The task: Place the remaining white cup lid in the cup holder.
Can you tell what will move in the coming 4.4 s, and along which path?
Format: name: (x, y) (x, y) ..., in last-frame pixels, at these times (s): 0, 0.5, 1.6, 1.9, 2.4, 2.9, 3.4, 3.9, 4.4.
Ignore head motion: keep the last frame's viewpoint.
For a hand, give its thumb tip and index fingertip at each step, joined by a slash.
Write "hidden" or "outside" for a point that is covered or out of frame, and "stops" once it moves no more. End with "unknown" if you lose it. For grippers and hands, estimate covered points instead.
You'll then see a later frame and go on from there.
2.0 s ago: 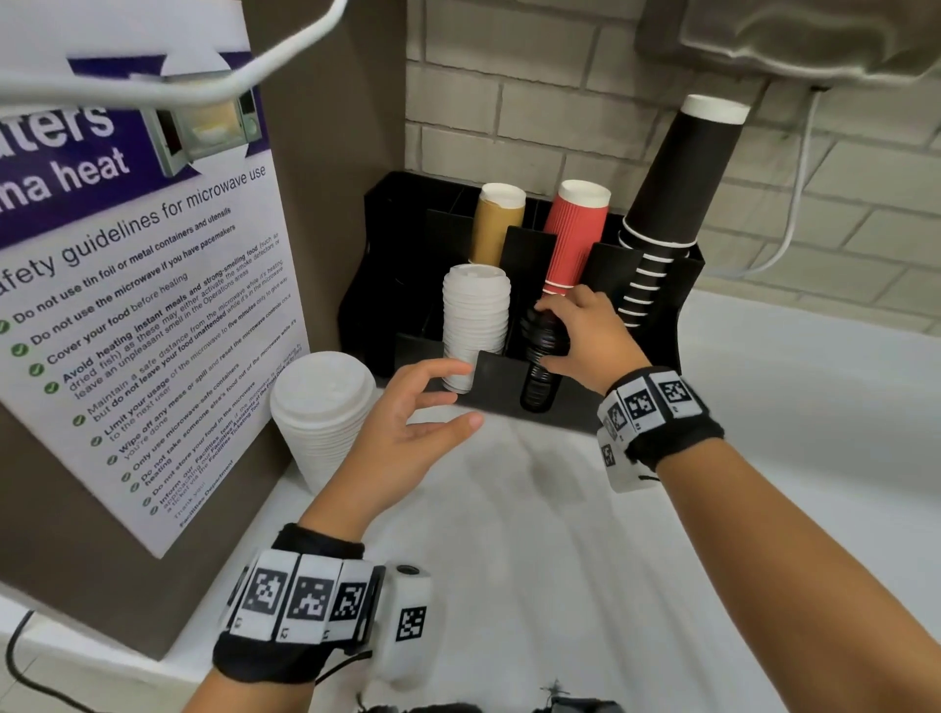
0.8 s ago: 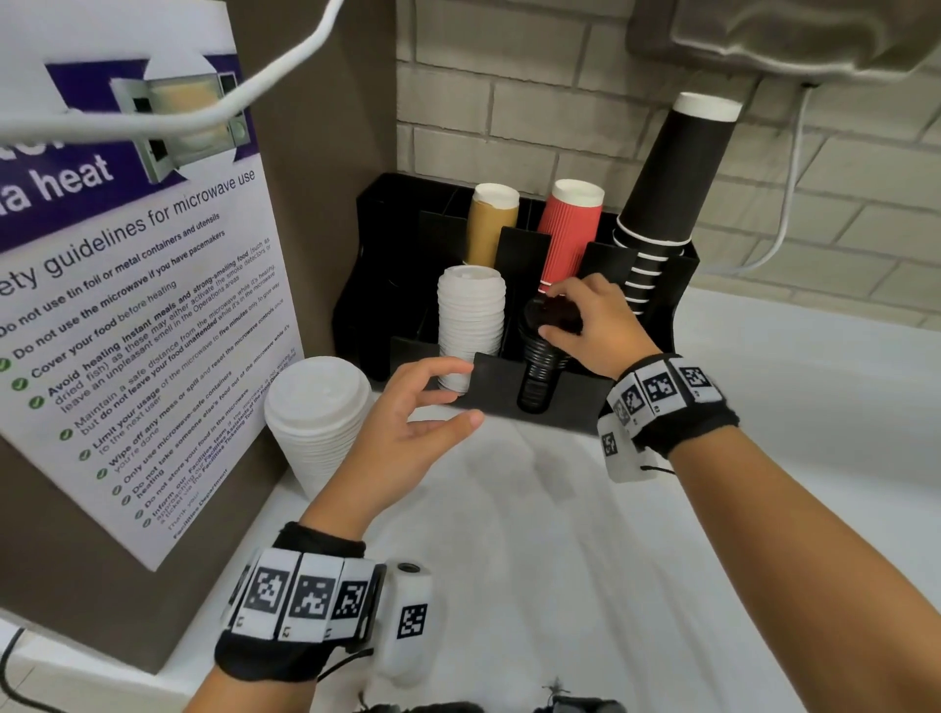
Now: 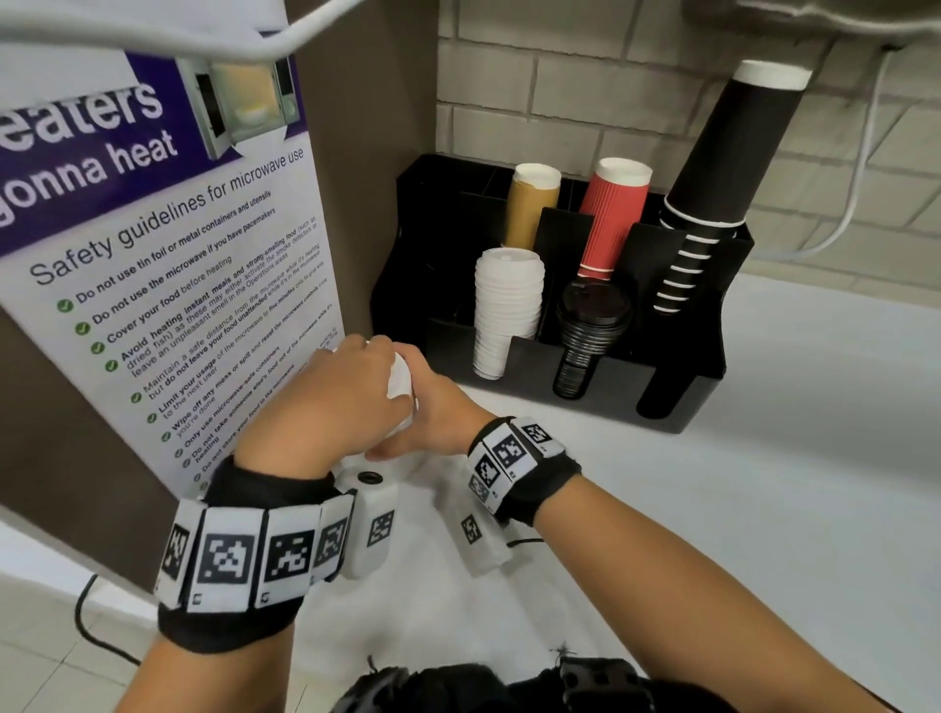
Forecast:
large stack of white lids: (398, 391) (538, 388) (556, 413) (572, 402) stops
small bunch of white lids: hidden hidden (551, 355) (562, 317) (578, 319) (635, 287) (665, 333) (651, 396) hidden
left hand: (404, 395)/(389, 353) (511, 381)/(534, 346) (494, 373)/(510, 341) (584, 380)/(525, 280) (593, 394)/(556, 272) (565, 346)/(530, 261) (505, 341)/(508, 305) (501, 344)/(505, 309) (488, 342)/(493, 310)
right hand: (371, 456)/(381, 349) (510, 428)/(544, 343) (539, 398)/(520, 330) (539, 357)/(535, 278) (556, 368)/(552, 281) (600, 325)/(640, 246) (665, 378)/(671, 322) (650, 416)/(640, 369) (537, 379)/(567, 334)

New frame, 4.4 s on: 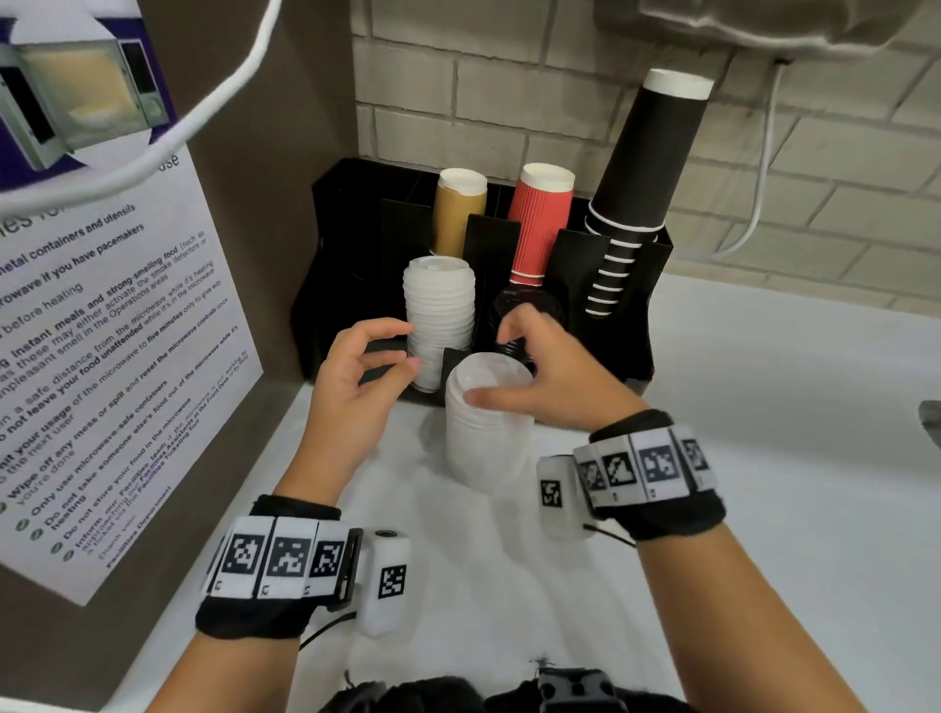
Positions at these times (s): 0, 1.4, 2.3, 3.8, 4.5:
small bunch of white lids: hidden (473, 351) (617, 306) (593, 388) (594, 385)
left hand: (412, 359)/(413, 326) (504, 418)/(455, 308) (396, 354)/(386, 314) (404, 361)/(400, 325) (435, 380)/(423, 337)
right hand: (465, 396)/(495, 346) (465, 396)/(464, 310) (594, 333)/(621, 264) (581, 342)/(555, 320) (466, 406)/(478, 333)

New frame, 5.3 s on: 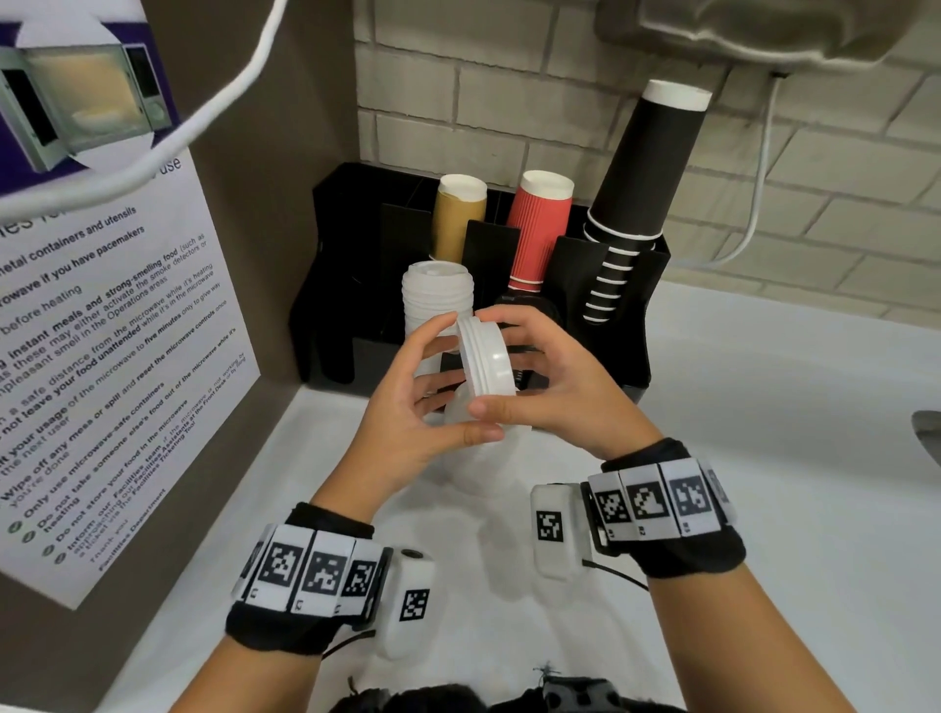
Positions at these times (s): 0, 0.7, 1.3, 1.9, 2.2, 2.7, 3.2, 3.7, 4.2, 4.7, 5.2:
small bunch of white lids: (487, 363) (604, 339) (582, 387) (581, 385) (582, 389) (596, 376) stops
small bunch of white lids: hidden hidden hidden hidden hidden (478, 407) (499, 367) (508, 387) (508, 379) (504, 378) (610, 322)
left hand: (512, 435)/(462, 314) (403, 367)/(399, 332) (412, 375)/(409, 340) (418, 376)/(416, 341) (417, 371)/(416, 338) (418, 366)/(417, 335) (474, 411)/(448, 336) (507, 439)/(482, 336) (515, 432)/(484, 330) (517, 438)/(484, 329) (422, 361)/(408, 314)
right hand: (469, 406)/(480, 315) (594, 376)/(591, 310) (587, 413)/(564, 357) (577, 409)/(571, 370) (577, 414)/(570, 372) (457, 462)/(477, 388) (470, 399)/(496, 330) (486, 416)/(490, 339) (494, 412)/(501, 333) (492, 408)/(503, 339) (588, 345)/(611, 286)

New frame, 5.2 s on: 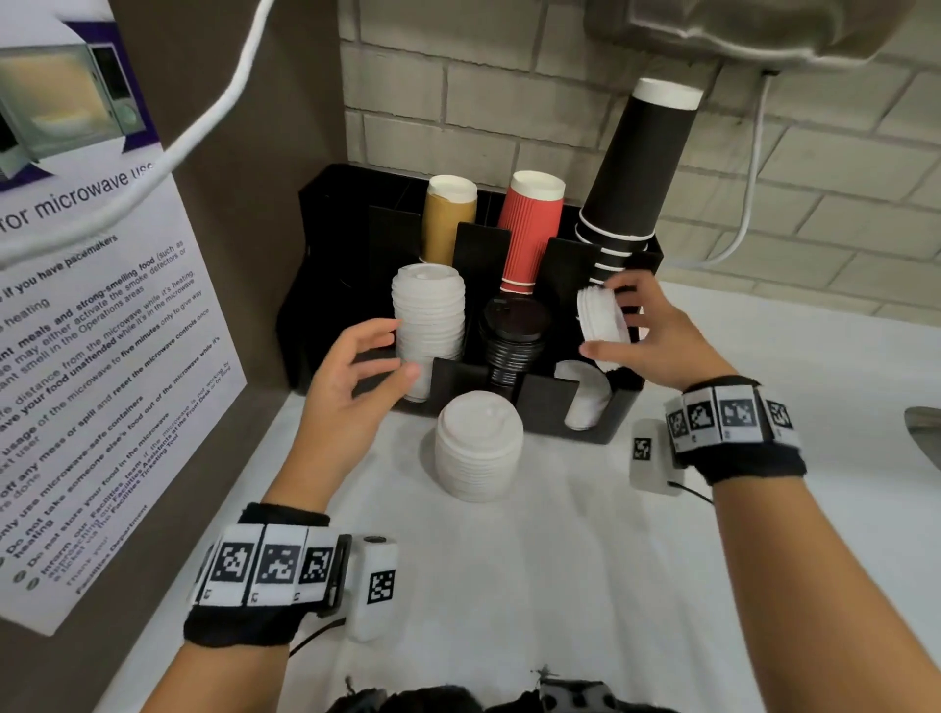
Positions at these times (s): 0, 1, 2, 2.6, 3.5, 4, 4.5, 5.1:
small bunch of white lids: (603, 325) (576, 378) hidden (585, 372) (585, 372) (585, 372) hidden hidden
small bunch of white lids: hidden hidden hidden (479, 398) (485, 387) (605, 313) (581, 360) (581, 362)
left hand: (412, 369)/(397, 321) (415, 376)/(413, 340) (414, 376)/(410, 340) (446, 395)/(434, 350) (502, 448)/(474, 334) (446, 397)/(423, 327) (418, 375)/(405, 334) (416, 375)/(407, 336)
right hand: (581, 348)/(604, 288) (568, 406)/(559, 357) (510, 391)/(506, 350) (463, 438)/(480, 374) (481, 421)/(485, 342) (585, 330)/(612, 271) (583, 396)/(563, 333) (592, 393)/(575, 327)

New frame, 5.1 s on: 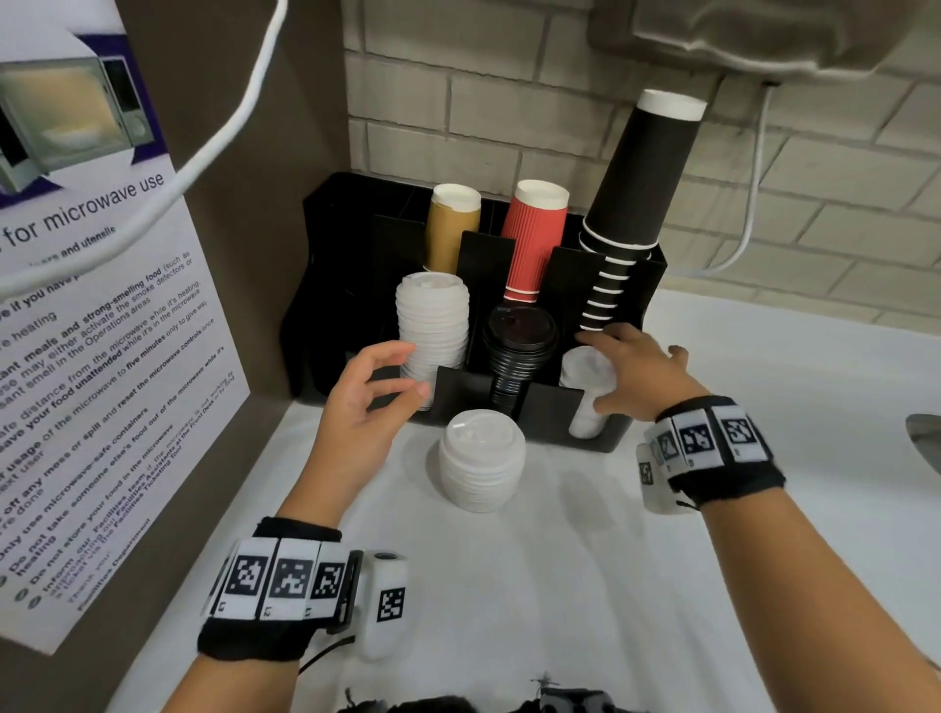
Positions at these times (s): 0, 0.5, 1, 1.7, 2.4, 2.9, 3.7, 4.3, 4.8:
small bunch of white lids: hidden (466, 440) (482, 421) (488, 396) (593, 344) (585, 368) (593, 373) stops
small bunch of white lids: hidden hidden hidden hidden hidden hidden (464, 451) (479, 402) (542, 357)
left hand: (422, 386)/(413, 347) (424, 392)/(419, 355) (443, 401)/(432, 360) (505, 469)/(478, 352) (427, 396)/(418, 355) (427, 395)/(422, 359) (427, 405)/(421, 372) (492, 461)/(461, 356) (482, 443)/(449, 352)
right hand: (597, 402)/(579, 335) (446, 485)/(470, 417) (463, 464)/(481, 396) (471, 437)/(483, 360) (594, 378)/(575, 311) (583, 408)/(565, 339) (457, 500)/(454, 427) (464, 433)/(472, 360) (521, 377)/(552, 313)

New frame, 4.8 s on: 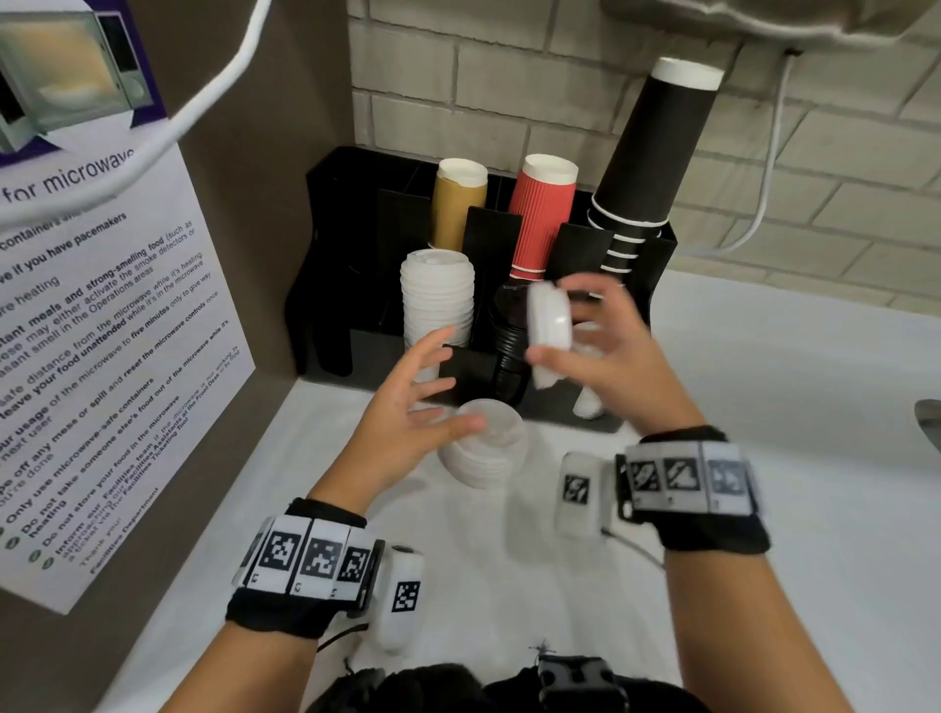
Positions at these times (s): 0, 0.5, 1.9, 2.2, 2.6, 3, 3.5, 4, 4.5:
small bunch of white lids: (548, 331) (602, 318) (603, 342) (603, 342) (603, 342) (603, 342) (603, 342) (603, 342) hidden
small bunch of white lids: hidden hidden hidden (469, 432) (493, 397) (495, 394) (499, 399) (625, 281) (597, 326)
left hand: (487, 418)/(454, 328) (452, 392)/(440, 347) (434, 393)/(427, 358) (435, 392)/(432, 357) (473, 428)/(456, 349) (508, 461)/(488, 347) (523, 475)/(491, 349) (446, 391)/(438, 352) (444, 387)/(442, 355)
right hand: (527, 354)/(559, 289) (602, 347)/(589, 283) (466, 475)/(457, 390) (467, 485)/(459, 402) (473, 437)/(479, 359) (480, 438)/(490, 354) (485, 440)/(495, 363) (606, 306)/(616, 238) (590, 358)/(582, 292)

